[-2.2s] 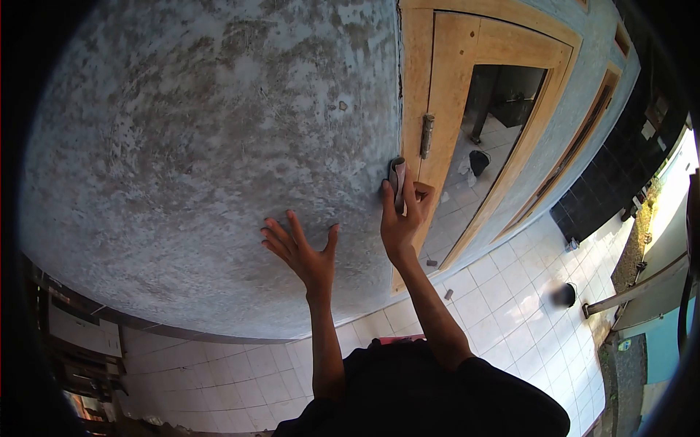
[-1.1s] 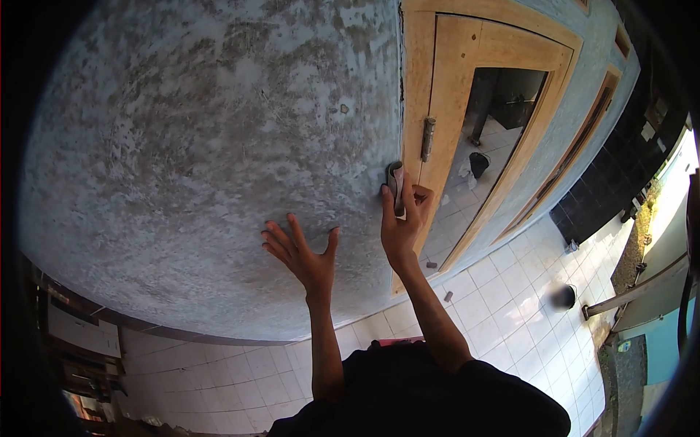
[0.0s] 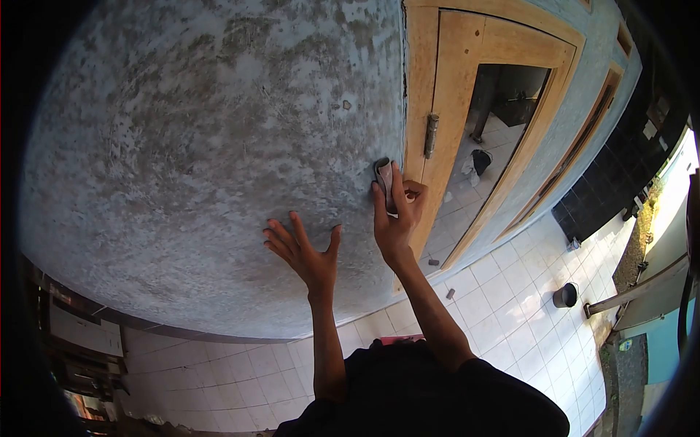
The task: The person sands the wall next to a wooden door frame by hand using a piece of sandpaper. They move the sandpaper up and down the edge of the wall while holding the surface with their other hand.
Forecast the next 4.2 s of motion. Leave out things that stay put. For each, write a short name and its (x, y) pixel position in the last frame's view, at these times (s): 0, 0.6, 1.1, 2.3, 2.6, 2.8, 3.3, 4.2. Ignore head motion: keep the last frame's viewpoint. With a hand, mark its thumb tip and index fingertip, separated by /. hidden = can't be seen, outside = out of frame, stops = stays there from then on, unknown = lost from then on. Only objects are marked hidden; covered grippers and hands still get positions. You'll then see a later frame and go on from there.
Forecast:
folded piece of sandpaper: (385, 181) (385, 185) (390, 191) (382, 173) (385, 171) (380, 185) (381, 195) (385, 198)

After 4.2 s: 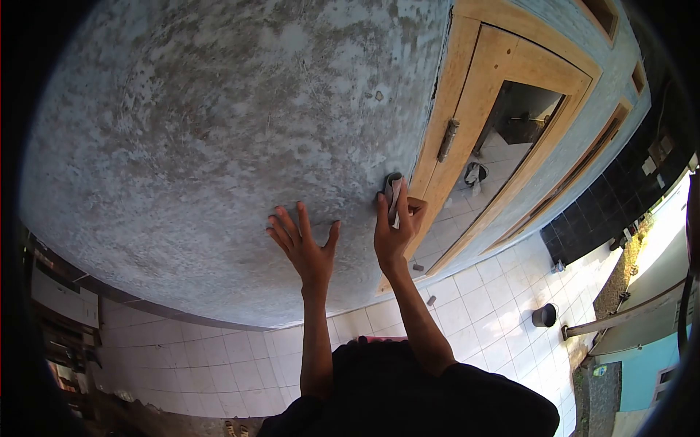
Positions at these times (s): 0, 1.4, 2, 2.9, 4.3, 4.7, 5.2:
folded piece of sandpaper: (394, 194) (393, 191) (405, 171) (391, 174) (403, 202) (404, 191) (396, 203)
right hand: (382, 194)/(403, 175) (383, 196)/(403, 176) (392, 182)/(416, 162) (380, 186)/(404, 163) (391, 204)/(414, 188) (392, 197)/(415, 180) (384, 207)/(405, 189)

